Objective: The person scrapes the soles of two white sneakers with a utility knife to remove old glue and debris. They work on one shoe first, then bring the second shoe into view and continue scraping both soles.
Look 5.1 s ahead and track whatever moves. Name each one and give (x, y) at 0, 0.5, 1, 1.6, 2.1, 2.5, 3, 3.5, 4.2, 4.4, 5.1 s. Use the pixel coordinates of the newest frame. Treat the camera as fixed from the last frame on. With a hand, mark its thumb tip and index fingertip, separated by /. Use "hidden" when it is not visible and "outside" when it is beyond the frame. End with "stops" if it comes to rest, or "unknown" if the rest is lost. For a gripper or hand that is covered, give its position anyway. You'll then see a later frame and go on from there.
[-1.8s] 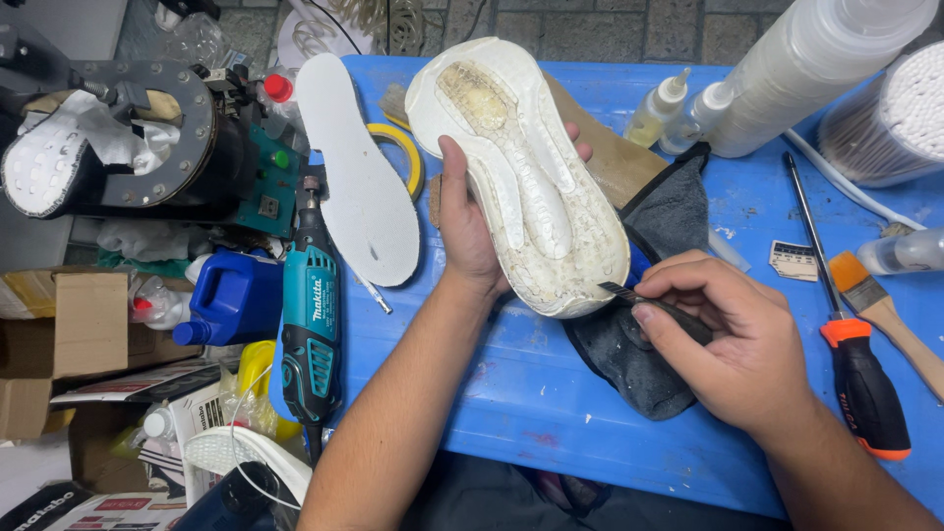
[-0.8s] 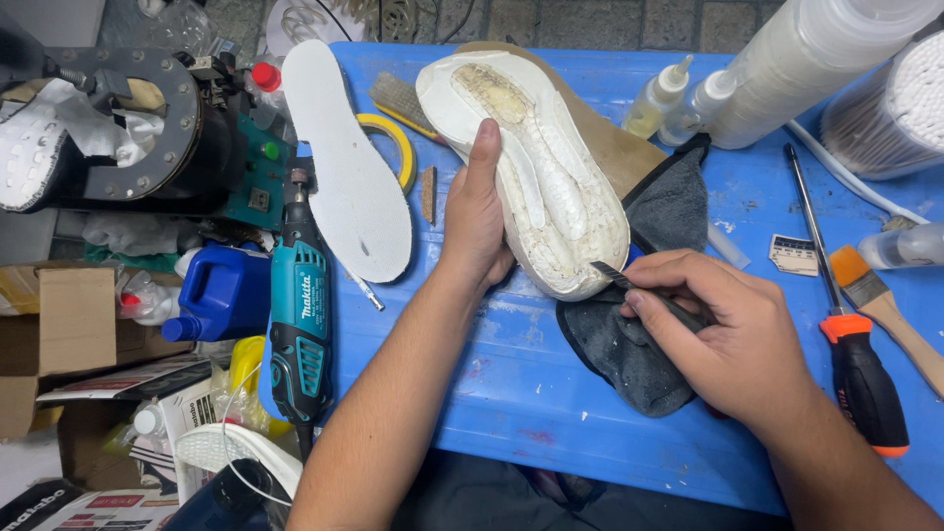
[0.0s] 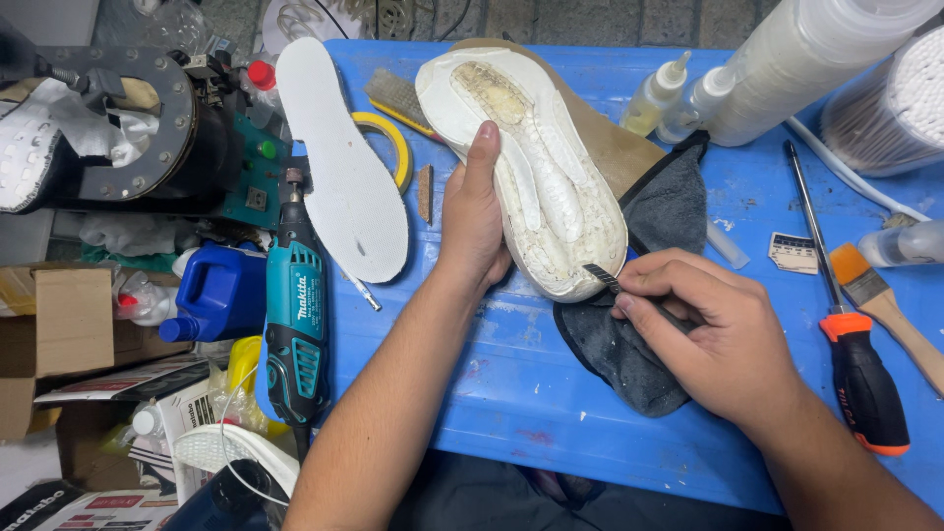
dark utility knife: (655, 304) (649, 302) (655, 306) (660, 308) (658, 308) (658, 308) (658, 309) (668, 303) (667, 304) (665, 308) (680, 290)
left hand: (482, 130)/(526, 121) (483, 128)/(529, 121) (486, 130)/(530, 125) (494, 128)/(533, 126) (493, 129)/(532, 126) (492, 129)/(530, 122) (495, 129)/(532, 124) (505, 131)/(539, 124) (492, 134)/(530, 121) (493, 133)/(531, 121) (502, 141)/(514, 115)
right hand: (630, 303)/(622, 288) (627, 304)/(625, 292) (631, 313)/(628, 303) (636, 318)/(627, 301) (629, 321)/(621, 308) (627, 320)/(622, 307) (603, 309)/(635, 296) (604, 303)/(641, 314) (632, 307)/(638, 288) (629, 315)/(637, 296) (654, 289)/(652, 255)

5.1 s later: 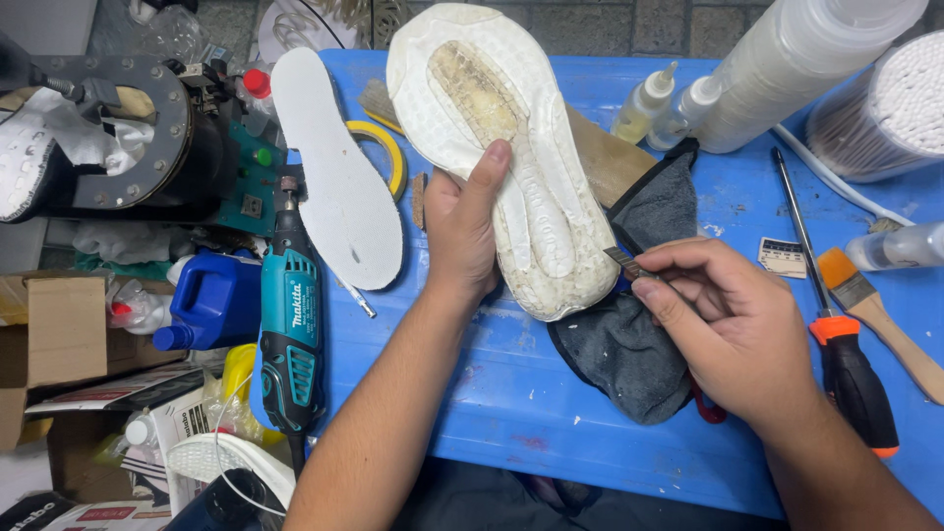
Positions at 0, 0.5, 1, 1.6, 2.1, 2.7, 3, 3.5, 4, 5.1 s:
white sneaker with blue lining: (513, 165) (543, 170) (544, 171) (552, 173) (552, 174) (550, 174) (550, 173) (551, 168) stops
left hand: (495, 150)/(507, 125) (544, 182)/(537, 139) (551, 184)/(536, 136) (560, 189)/(544, 134) (557, 188)/(541, 131) (556, 187)/(545, 134) (558, 187)/(547, 130) (559, 182)/(548, 125) (557, 182)/(546, 126) (556, 172)/(542, 120)
right hand: (646, 295)/(643, 261) (644, 300)/(638, 264) (650, 292)/(643, 261) (640, 296)/(631, 268) (650, 302)/(635, 270) (642, 301)/(632, 277) (645, 303)/(633, 278) (643, 299)/(631, 274) (636, 301)/(626, 276) (633, 306)/(626, 288)

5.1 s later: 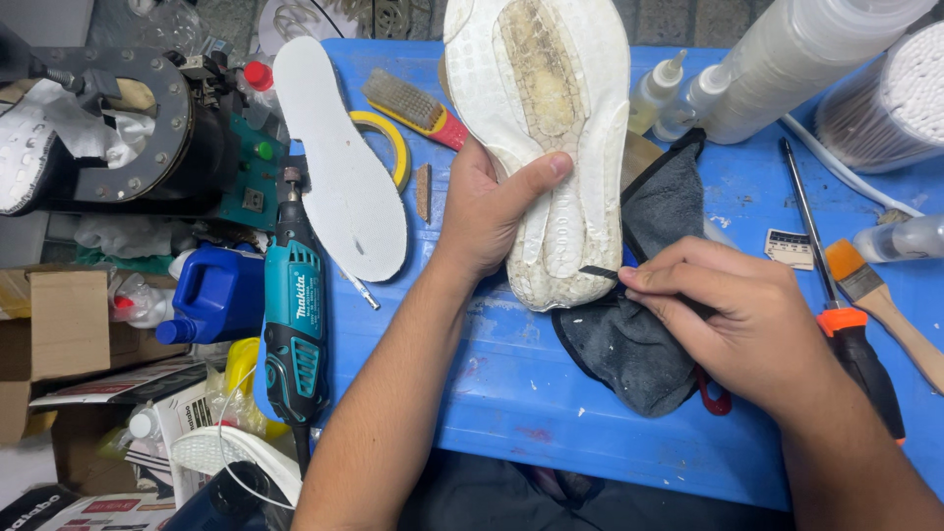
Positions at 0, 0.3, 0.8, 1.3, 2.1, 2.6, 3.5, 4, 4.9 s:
white sneaker with blue lining: (552, 153) (551, 152) (547, 152) (545, 150) (550, 153) (547, 155) (549, 155) (551, 171) (556, 198)
dark utility knife: (670, 296) (669, 296) (669, 297) (666, 295) (667, 298) (665, 302) (649, 315) (687, 297) (684, 300)
left hand: (560, 162)/(546, 110) (560, 162)/(545, 108) (555, 160)/(541, 106) (552, 154)/(544, 106) (561, 158)/(547, 108) (558, 160)/(546, 110) (562, 158)/(547, 111) (561, 171)/(564, 124) (571, 195)/(569, 146)
right hand: (638, 298)/(631, 279) (634, 297)/(630, 281) (637, 303)/(629, 282) (635, 301)/(627, 286) (638, 301)/(631, 279) (632, 309)/(628, 293) (612, 303)/(622, 279) (628, 310)/(671, 262) (636, 277)/(639, 267)

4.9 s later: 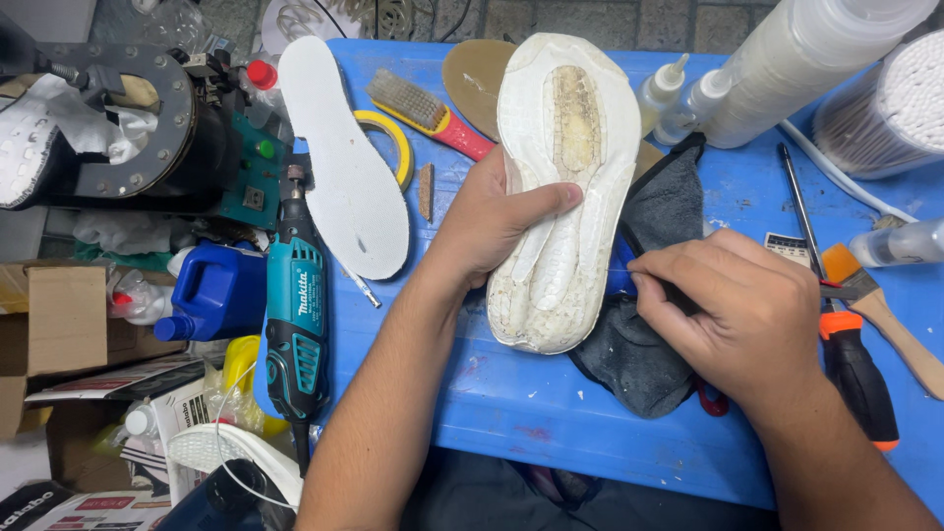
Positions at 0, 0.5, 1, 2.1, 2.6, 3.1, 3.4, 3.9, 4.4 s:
white sneaker with blue lining: (565, 195) (554, 188) (569, 197) (556, 212) outside stops
white sneaker with stained sole: (232, 445) (232, 445) (232, 445) (232, 445) (232, 445) (232, 445) (502, 277) (562, 262) (631, 453)
dark utility knife: (686, 299) (674, 302) (738, 276) (710, 291) hidden hidden hidden hidden hidden
dark blue hair dryer: (221, 499) (221, 499) (221, 499) (221, 499) (221, 499) (393, 288) (428, 273) (449, 251) (395, 274)
left hand: (575, 194)/(574, 146) (566, 194)/(561, 140) (565, 211)/(563, 144) (549, 172)/(498, 168) (763, 402)/(725, 391) (478, 268)/(443, 244) (517, 278)/(485, 250) (527, 272)/(513, 240) (482, 268)/(448, 232)
right hand: (639, 277)/(642, 267) (638, 284)/(644, 274) (687, 247)/(695, 231) (675, 279)/(692, 245) unknown

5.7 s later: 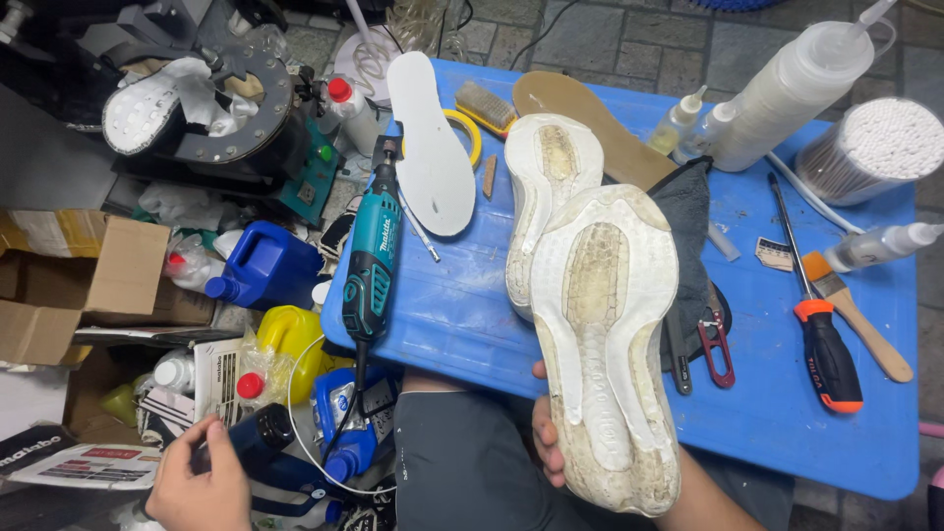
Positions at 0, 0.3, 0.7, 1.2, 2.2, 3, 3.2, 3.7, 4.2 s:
white sneaker with stained sole: (608, 347) (582, 353) (524, 352) (589, 247) (583, 252) (578, 265) stops
dark utility knife: (677, 347) (677, 347) (677, 347) (669, 343) (672, 301) (680, 298) (679, 295) (671, 296) (666, 290)
dark blue hair dryer: (236, 448) (243, 499) stops
left hand: (224, 421)/(218, 419) (461, 352)/(453, 309) (475, 288)/(504, 262) (542, 164)/(560, 147) (565, 194)/(546, 175) (572, 224)/(539, 194) stops
right hand: (617, 359)/(535, 369) (591, 374)/(516, 388) (554, 384)/(517, 384) (654, 312)/(659, 272) (667, 287)/(632, 280) (657, 320)/(630, 290) stops

